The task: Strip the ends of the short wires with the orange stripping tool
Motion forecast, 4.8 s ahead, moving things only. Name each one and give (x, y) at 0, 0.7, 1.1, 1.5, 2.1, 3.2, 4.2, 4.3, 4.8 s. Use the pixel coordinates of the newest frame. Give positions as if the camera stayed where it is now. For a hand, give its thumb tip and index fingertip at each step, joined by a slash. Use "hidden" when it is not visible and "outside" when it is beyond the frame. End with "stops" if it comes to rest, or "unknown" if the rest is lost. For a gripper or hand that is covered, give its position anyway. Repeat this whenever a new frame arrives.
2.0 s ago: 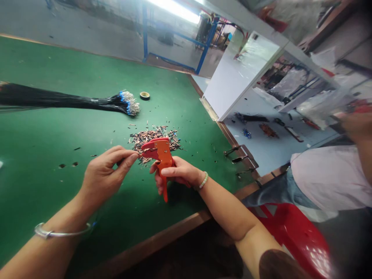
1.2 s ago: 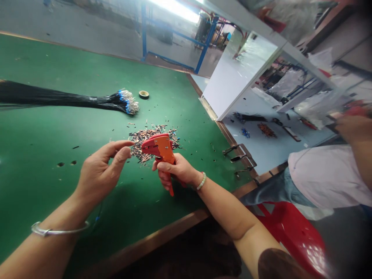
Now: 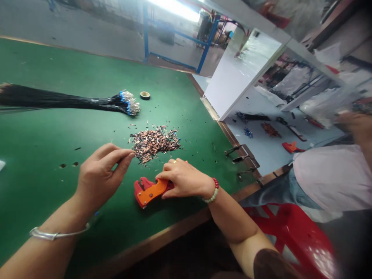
orange and red wire stripper: (156, 189) (161, 187) (161, 187) (161, 187) (158, 184) (156, 157) stops
black wire with blue connector: (135, 153) (157, 164) (150, 164) (144, 160) (131, 151) (145, 161) (148, 161) stops
left hand: (132, 156)/(134, 155) (150, 170)/(153, 171) (146, 169)/(150, 171) (141, 162)/(141, 162) (130, 152)/(129, 154) (141, 163)/(143, 162) (144, 165)/(148, 166) (144, 166)/(148, 166) (145, 167)/(147, 170)
right hand: (160, 197)/(160, 182) (162, 154)/(164, 164) (186, 135)/(187, 147) (172, 145)/(174, 147) (170, 187)/(170, 173) (164, 170)/(150, 166) (163, 170)/(151, 166) (162, 170)/(151, 167) (159, 172)/(156, 172)

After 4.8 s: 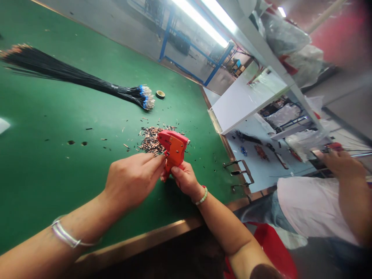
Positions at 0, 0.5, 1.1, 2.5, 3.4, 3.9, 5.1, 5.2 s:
orange and red wire stripper: (175, 155) (173, 153) (191, 145) (180, 158) (182, 158) stops
black wire with blue connector: (166, 156) (164, 155) (146, 131) (157, 149) (159, 150) (155, 144) (157, 147) (159, 148)
left hand: (163, 161)/(160, 165) (161, 159)/(162, 161) (140, 142)/(147, 133) (154, 151)/(157, 152) (156, 151)/(158, 155) (151, 144)/(153, 146) (150, 150)/(155, 149) (151, 150)/(156, 150)
right hand: (172, 168)/(163, 169) (169, 164)/(165, 169) (185, 156)/(178, 150) (181, 168)/(162, 173) (177, 171)/(164, 178) (175, 166)/(169, 175) (186, 164)/(165, 170) (187, 167)/(164, 173)

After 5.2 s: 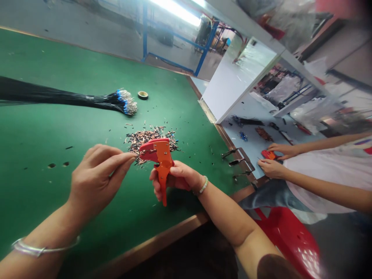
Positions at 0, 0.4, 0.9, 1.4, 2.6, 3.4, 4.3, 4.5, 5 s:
orange and red wire stripper: (164, 159) (164, 161) (165, 162) (166, 159) (175, 148) (154, 192) stops
black wire with blue connector: (138, 155) (139, 157) (138, 158) (133, 150) (131, 154) (149, 164) (155, 169) (154, 169) (150, 167)
left hand: (130, 159)/(135, 158) (132, 160)/(135, 161) (132, 160)/(136, 161) (128, 156)/(134, 152) (126, 157)/(128, 158) (142, 169)/(147, 168) (145, 174)/(152, 176) (144, 174)/(149, 175) (146, 173)/(145, 176)
right hand: (172, 169)/(152, 179) (170, 173)/(153, 181) (166, 174)/(156, 183) (165, 170)/(159, 179) (175, 155)/(163, 158) (155, 170)/(155, 168) (156, 168)/(156, 177) (170, 154)/(169, 165) (161, 159)/(161, 150)

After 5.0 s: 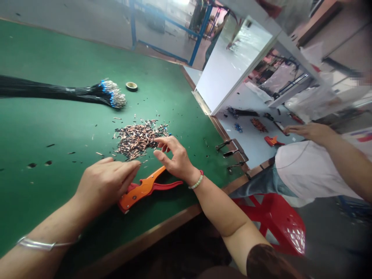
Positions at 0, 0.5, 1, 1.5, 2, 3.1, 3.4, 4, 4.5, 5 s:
orange and red wire stripper: (145, 188) (145, 188) (144, 183) (162, 139) (148, 150) (150, 146) (150, 147) (149, 149) (145, 153) (144, 155)
black wire with blue connector: (141, 162) (121, 147) (100, 137) (107, 139) (115, 143) (129, 152) (130, 152) (126, 152) (135, 156) (134, 157)
left hand: (136, 168)/(137, 171) (117, 154)/(118, 148) (94, 142)/(94, 136) (103, 144)/(106, 142) (110, 148)/(114, 144) (122, 156)/(126, 153) (125, 156)/(127, 154) (123, 156)/(124, 155) (131, 163)/(134, 160) (130, 162)/(135, 162)
right hand: (152, 153)/(152, 144) (148, 180)/(149, 161) (158, 182)/(153, 171) (155, 161)/(150, 151) (144, 176)/(138, 161) (144, 172)/(143, 159) (144, 173)/(143, 160) (146, 170)/(139, 164) (145, 177)/(137, 171) (145, 176)/(137, 171)

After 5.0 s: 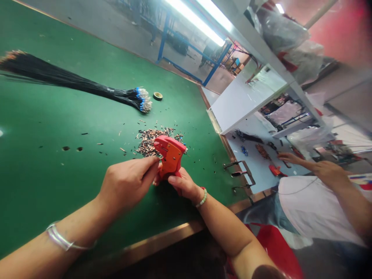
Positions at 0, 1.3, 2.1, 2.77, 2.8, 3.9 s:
black wire with blue connector: (160, 160) (161, 161) (148, 144) (153, 151) (153, 151) (151, 149)
left hand: (158, 164)/(159, 164) (159, 168)/(158, 170) (144, 148)/(148, 147) (148, 153)/(152, 154) stops
right hand: (167, 180)/(156, 173) (164, 174)/(163, 179) (178, 173)/(161, 167) (179, 173)/(160, 177) (179, 173)/(160, 178) (179, 168)/(165, 175)

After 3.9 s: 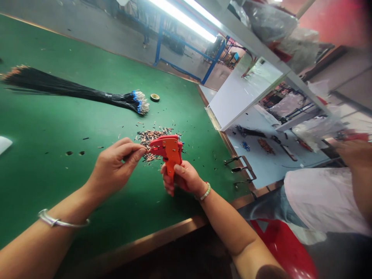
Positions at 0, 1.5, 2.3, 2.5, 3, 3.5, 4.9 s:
black wire with blue connector: (147, 148) (152, 150) (147, 149) (88, 123) (102, 134) (112, 136) (146, 144)
left hand: (144, 150)/(146, 154) (141, 156)/(150, 154) (142, 152)/(146, 152) (141, 153)/(145, 152) (143, 153)/(147, 152) (144, 153)/(148, 153) (141, 151)/(145, 146)
right hand: (175, 165)/(163, 173) (177, 168)/(162, 175) (180, 167)/(162, 169) (181, 165)/(162, 169) (182, 167)/(162, 171) (184, 166)/(163, 171) (176, 168)/(166, 175)

